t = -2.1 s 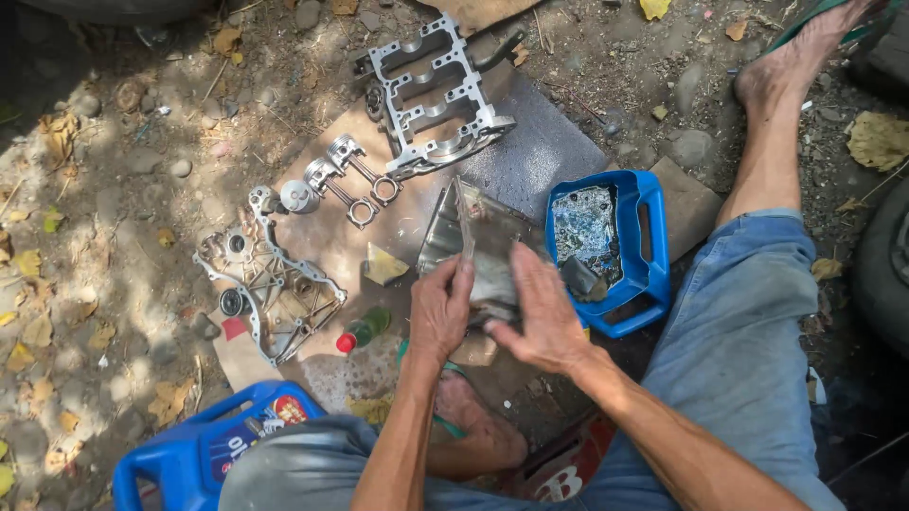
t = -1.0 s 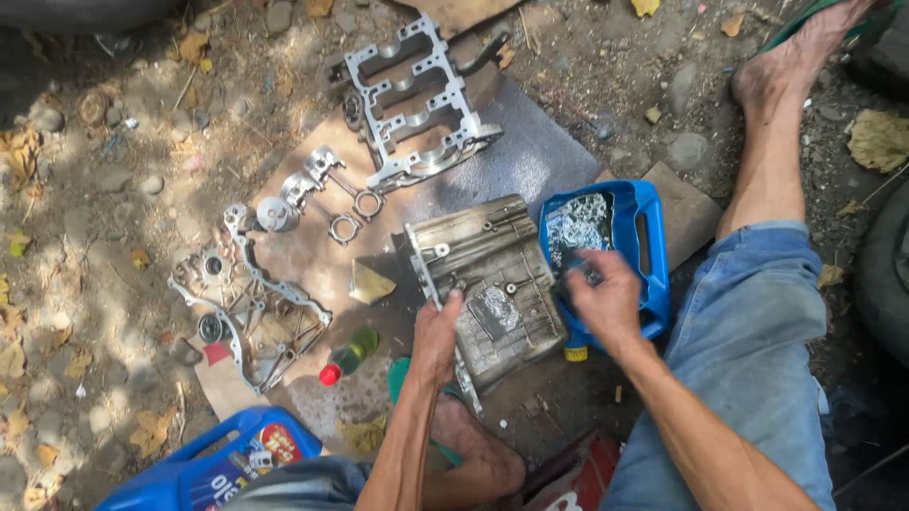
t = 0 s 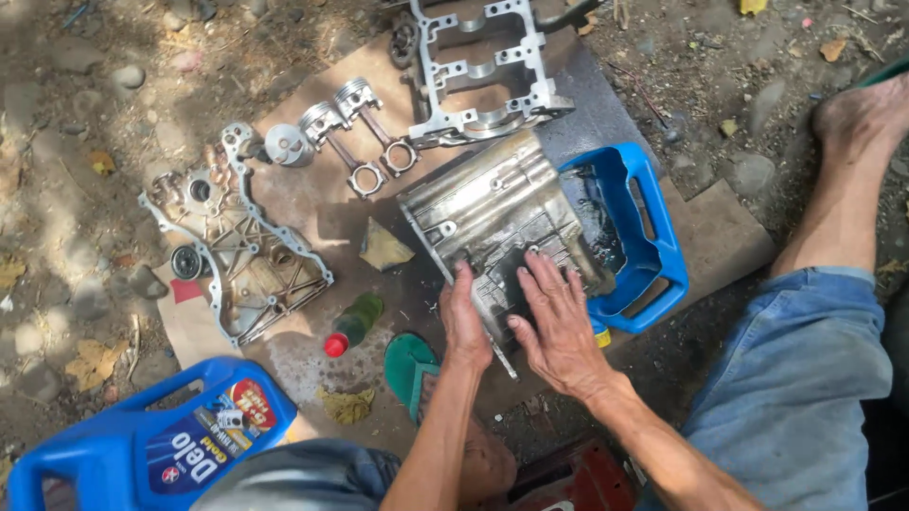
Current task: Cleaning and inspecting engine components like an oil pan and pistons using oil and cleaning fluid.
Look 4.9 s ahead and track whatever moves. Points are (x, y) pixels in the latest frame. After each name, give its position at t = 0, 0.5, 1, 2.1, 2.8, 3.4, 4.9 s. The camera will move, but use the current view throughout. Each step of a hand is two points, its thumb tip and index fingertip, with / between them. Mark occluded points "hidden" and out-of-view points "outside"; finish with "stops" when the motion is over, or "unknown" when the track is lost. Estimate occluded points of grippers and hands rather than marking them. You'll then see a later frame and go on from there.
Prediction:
metal oil pan: (500, 234) (507, 232) (498, 228) (450, 251) (479, 233) (485, 225) (495, 220)
blue cut-open jug basin: (622, 238) (622, 238) (622, 238) (590, 217) (624, 210) stops
dark scouring pad: (514, 278) (523, 302) (547, 290) (586, 255) (563, 232) hidden (580, 252)
left hand: (457, 263)/(470, 268) (463, 247)/(447, 258) (440, 238)/(450, 237) (377, 261)/(402, 287) (433, 233)/(443, 247) (442, 241)/(447, 248) (452, 231)/(466, 243)
right hand: (510, 317)/(518, 269) (524, 328)/(535, 291) (555, 300)/(567, 307) (506, 220)/(502, 217) (570, 252)/(566, 241) (535, 279)/(566, 220) (564, 268)/(595, 234)

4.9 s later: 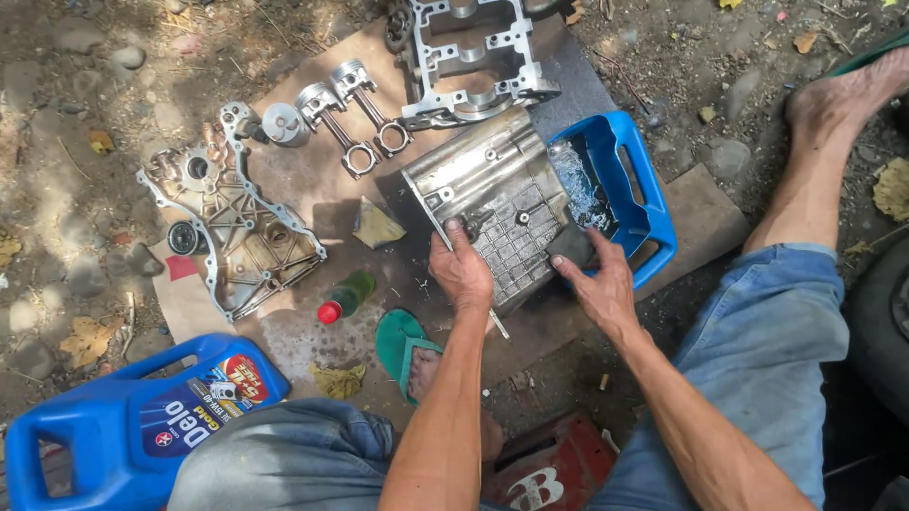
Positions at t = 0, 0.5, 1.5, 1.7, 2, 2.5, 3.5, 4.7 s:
metal oil pan: (490, 213) (493, 219) (465, 162) (485, 186) (469, 200) (466, 237) (510, 257) (437, 197)
blue cut-open jug basin: (611, 199) (611, 199) (583, 213) (609, 196) stops
dark scouring pad: (571, 247) (589, 238) (575, 164) stops
small yellowish sponge: hidden hidden hidden hidden (586, 241) (556, 229) (603, 199) (521, 189)
left hand: (449, 221)/(462, 235) (458, 223)/(466, 240) (431, 161)/(438, 169) (442, 178)/(452, 191) (443, 212)/(454, 223) (458, 227)/(456, 246) (433, 224)/(436, 238) (405, 219)/(418, 235)
right hand: (555, 262)/(586, 231) (591, 247)/(601, 244) (527, 266)/(533, 236) (551, 245)/(563, 231) (592, 250)/(587, 233) (565, 234)/(561, 227) (606, 198)/(598, 206) (531, 199)/(533, 201)

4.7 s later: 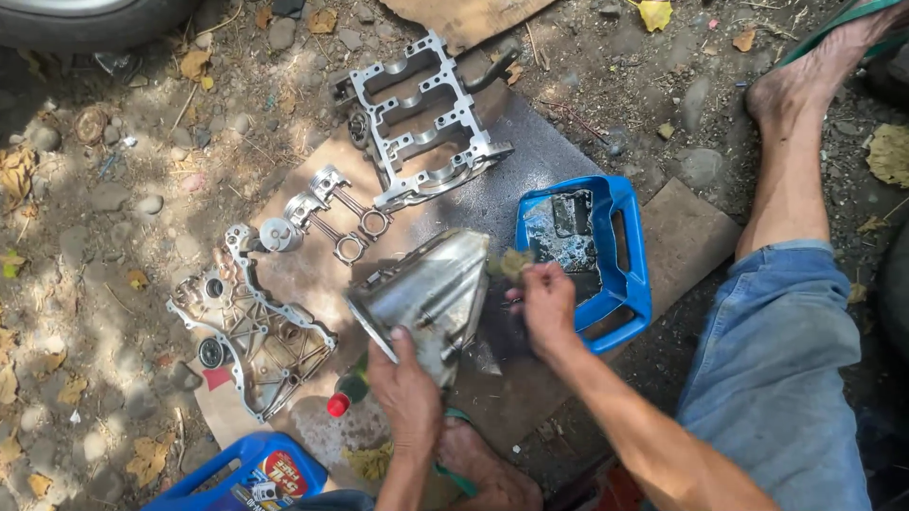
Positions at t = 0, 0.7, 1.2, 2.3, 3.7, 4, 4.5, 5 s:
metal oil pan: (423, 305) (468, 282) (490, 286) (494, 288) (499, 280) (493, 275) (475, 295) (485, 287)
small yellowish sponge: (513, 265) (581, 234) hidden (556, 259) (536, 287) (523, 311) (533, 276) (554, 247)
left hand: (396, 333)/(413, 343) (443, 273)/(461, 293) (464, 268)/(485, 295) (477, 261)/(484, 303) (452, 239)/(446, 245) (446, 239)/(438, 251) (409, 232)/(422, 248) (410, 251)/(441, 251)
right hand: (525, 274)/(527, 275) (583, 241)/(584, 232) (494, 295)/(492, 299) (574, 264)/(557, 267) (547, 290)/(542, 283) (529, 316)/(523, 317) (530, 269)/(529, 271) (545, 248)/(547, 249)

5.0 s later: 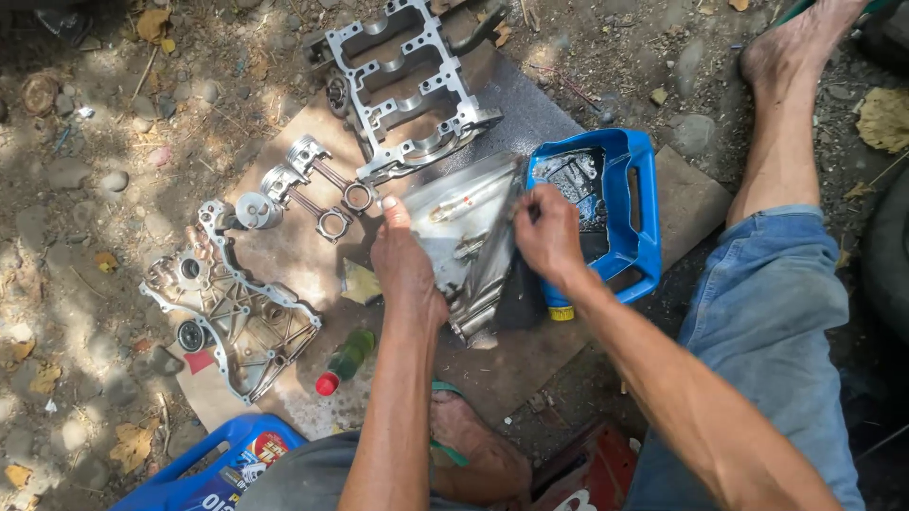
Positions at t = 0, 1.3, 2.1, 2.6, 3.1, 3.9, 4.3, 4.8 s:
metal oil pan: (462, 241) (449, 238) (476, 256) (485, 253) (476, 251) (454, 221) (474, 226) (481, 256)
small yellowish sponge: (530, 207) (566, 254) hidden hidden hidden hidden hidden (568, 219)
left hand: (382, 204)/(415, 208) (382, 185)/(396, 215) (472, 234)/(480, 263) (483, 231)/(495, 264) (467, 239)/(471, 273) (463, 250)/(415, 214) (482, 249)/(462, 211) (507, 275)/(485, 216)
right hand: (521, 209)/(523, 210) (565, 268)/(576, 248) (509, 265)/(498, 242) (491, 256)/(481, 240) (497, 261)/(486, 241) (519, 242)/(505, 210) (551, 230)/(538, 211) (583, 224)/(576, 207)

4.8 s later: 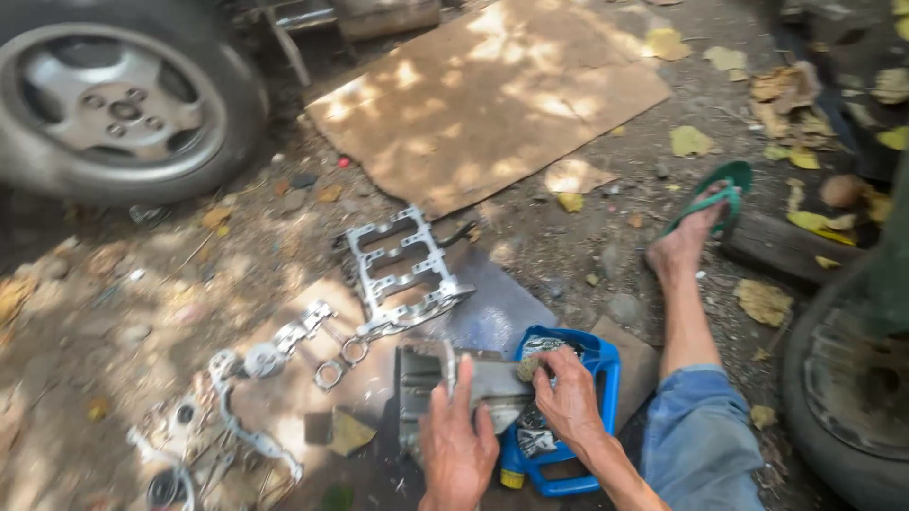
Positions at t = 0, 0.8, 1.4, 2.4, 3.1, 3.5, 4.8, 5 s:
metal oil pan: (462, 395) (458, 402) (436, 405) (429, 404) (432, 430) (465, 419) (437, 396) (452, 404)
small yellowish sponge: (528, 369) (504, 378) (504, 400) hidden (438, 400) (454, 379) (514, 393) (518, 394)
left hand: (482, 413)/(465, 361) (448, 402)/(429, 382) (401, 408)/(407, 425) (398, 400)/(377, 401) (412, 451)/(415, 437) (436, 434)/(440, 417) (402, 424)/(395, 400) (402, 443)/(399, 413)
right hand: (540, 374)/(534, 360) (515, 374)/(511, 367) (526, 401)/(521, 389) (490, 373)/(486, 371) (464, 438)/(449, 427) (458, 385)/(444, 378) (545, 418)/(524, 398) (516, 383)/(494, 390)

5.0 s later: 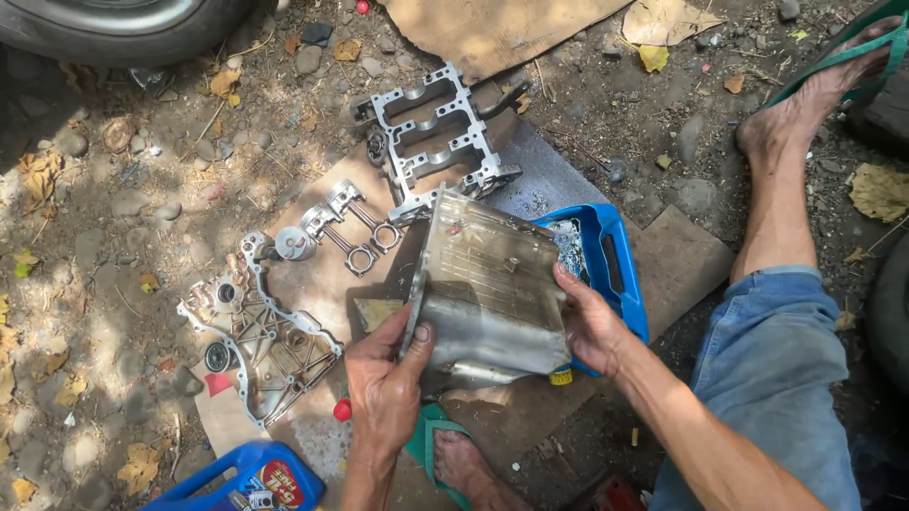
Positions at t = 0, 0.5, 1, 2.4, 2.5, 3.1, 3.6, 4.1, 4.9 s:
metal oil pan: (486, 291) (490, 308) (464, 305) (434, 307) (439, 310) (466, 312) (459, 319) (453, 326) (440, 326)
dark scouring pad: hidden hidden hidden hidden hidden hidden (559, 299) (559, 316) (471, 288)
small yellowish sponge: (569, 298) (575, 294) (580, 292) (526, 272) stops
left hand: (427, 335)/(425, 302) (498, 354)/(485, 313) (428, 346)/(436, 309) (416, 344)/(419, 316) (425, 348)/(428, 318) (454, 346)/(447, 317) (450, 349)/(441, 323) (454, 356)/(456, 332) (457, 355)/(456, 327)
right hand: (560, 270)/(533, 275) (562, 319)/(540, 310) (567, 296)/(570, 284) (552, 329)/(558, 317) (549, 331)/(554, 315) (558, 312)/(566, 309) (565, 314)/(559, 295) (576, 318)/(567, 310) (478, 305)/(471, 305)

